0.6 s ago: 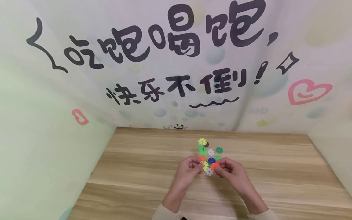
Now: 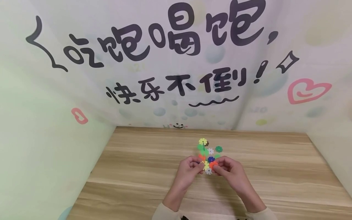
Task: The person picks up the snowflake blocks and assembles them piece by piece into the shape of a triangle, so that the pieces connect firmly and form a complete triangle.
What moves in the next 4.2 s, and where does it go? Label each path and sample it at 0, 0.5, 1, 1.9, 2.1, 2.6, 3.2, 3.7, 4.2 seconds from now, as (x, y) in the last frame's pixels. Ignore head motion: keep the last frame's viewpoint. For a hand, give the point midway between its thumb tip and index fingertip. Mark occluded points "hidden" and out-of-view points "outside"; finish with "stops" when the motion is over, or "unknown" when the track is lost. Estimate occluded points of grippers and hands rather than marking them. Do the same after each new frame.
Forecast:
multicolored snowflake block chain: (205, 153) (203, 152) (203, 153) (202, 152) (193, 148) (182, 144) (181, 144) (184, 145) (188, 147)
orange snowflake block: (214, 166) (213, 164) (212, 165) (209, 164) (201, 159) (189, 154) (188, 154) (191, 156) (195, 158)
left hand: (203, 163) (203, 163) (203, 164) (200, 163) (193, 158) (182, 153) (180, 153) (183, 154) (187, 155)
right hand: (212, 165) (212, 165) (211, 167) (209, 166) (211, 160) (199, 157) (194, 161) (197, 164) (200, 165)

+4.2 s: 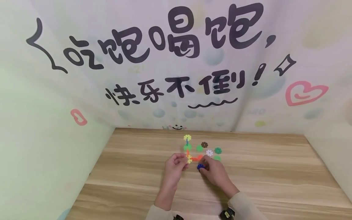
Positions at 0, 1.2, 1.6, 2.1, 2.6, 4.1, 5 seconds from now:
multicolored snowflake block chain: (188, 148) (189, 149) (194, 150) (197, 152) (197, 153) (192, 151) (188, 149)
orange snowflake block: (194, 159) (196, 160) (200, 162) (203, 164) (204, 165) (200, 162) (196, 161)
blue snowflake block: (201, 167) (210, 163) (211, 165) (212, 165) (211, 166) (206, 162) (201, 160)
left hand: (186, 157) (188, 158) (192, 160) (194, 161) (196, 163) (191, 161) (188, 159)
right hand: (199, 167) (209, 164) (210, 165) (210, 165) (209, 166) (210, 164) (207, 171)

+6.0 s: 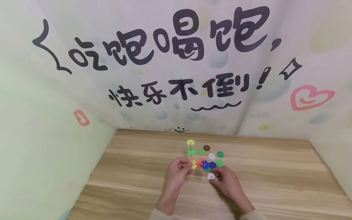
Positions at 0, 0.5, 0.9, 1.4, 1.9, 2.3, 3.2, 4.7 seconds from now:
multicolored snowflake block chain: (191, 153) (192, 153) (193, 153) (195, 155) (197, 156) (198, 156) (196, 156) (191, 153)
orange snowflake block: (199, 164) (200, 164) (200, 165) (203, 167) (204, 168) (205, 169) (204, 169) (197, 166)
blue snowflake block: (205, 164) (205, 165) (206, 166) (208, 167) (210, 169) (212, 171) (210, 171) (203, 167)
white snowflake block: (211, 176) (212, 176) (213, 178) (219, 171) (219, 171) (219, 171) (217, 171) (210, 167)
left hand: (190, 162) (191, 162) (192, 163) (194, 164) (196, 166) (197, 166) (196, 166) (189, 162)
right hand: (209, 176) (210, 176) (213, 176) (219, 171) (220, 170) (218, 170) (216, 170) (220, 159)

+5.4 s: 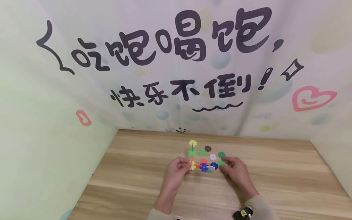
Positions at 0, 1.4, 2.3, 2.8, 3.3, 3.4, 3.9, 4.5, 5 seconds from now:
multicolored snowflake block chain: (193, 153) (193, 153) (195, 154) (195, 154) (195, 154) (196, 155) (197, 156) (196, 166) (193, 178)
orange snowflake block: (198, 166) (198, 166) (200, 167) (200, 167) (201, 167) (202, 168) (203, 170) (203, 181) (201, 193)
blue snowflake block: (204, 167) (204, 167) (207, 168) (207, 169) (208, 168) (208, 168) (209, 171) (210, 182) (208, 193)
white snowflake block: (211, 167) (212, 168) (214, 169) (214, 169) (215, 168) (215, 169) (216, 172) (218, 182) (215, 193)
light green snowflake block: (221, 163) (223, 171) (221, 172) (221, 171) (220, 171) (220, 171) (222, 173) (224, 183) (221, 193)
right hand: (220, 162) (223, 167) (222, 168) (222, 167) (221, 168) (220, 168) (221, 170) (222, 180) (220, 190)

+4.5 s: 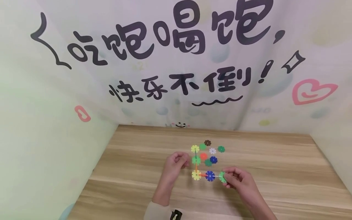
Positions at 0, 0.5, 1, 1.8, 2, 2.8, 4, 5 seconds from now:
multicolored snowflake block chain: (196, 161) (193, 173) (190, 174) (189, 176) (190, 176) (191, 177) (194, 179) (196, 181)
orange snowflake block: (203, 175) (200, 187) (196, 191) (194, 193) (195, 193) (196, 194) (200, 197) (202, 198)
blue snowflake block: (210, 176) (207, 187) (203, 191) (200, 194) (201, 195) (204, 195) (207, 198) (209, 200)
white snowflake block: (217, 177) (215, 187) (210, 191) (208, 196) (208, 196) (211, 197) (214, 199) (215, 202)
light green snowflake block: (223, 177) (221, 187) (216, 192) (213, 197) (214, 197) (216, 198) (219, 201) (221, 204)
left hand: (188, 156) (189, 158) (187, 159) (187, 160) (188, 160) (190, 161) (193, 163) (194, 164)
right hand: (222, 174) (220, 184) (220, 178) (207, 162) (207, 162) (207, 163) (208, 165) (203, 166)

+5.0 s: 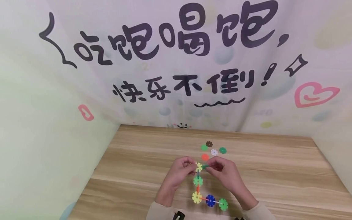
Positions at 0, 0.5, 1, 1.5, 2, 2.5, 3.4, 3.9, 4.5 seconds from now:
right hand: (205, 167) (204, 168) (208, 161) (219, 156) (217, 160) (216, 163) (217, 165) (219, 163) (213, 162)

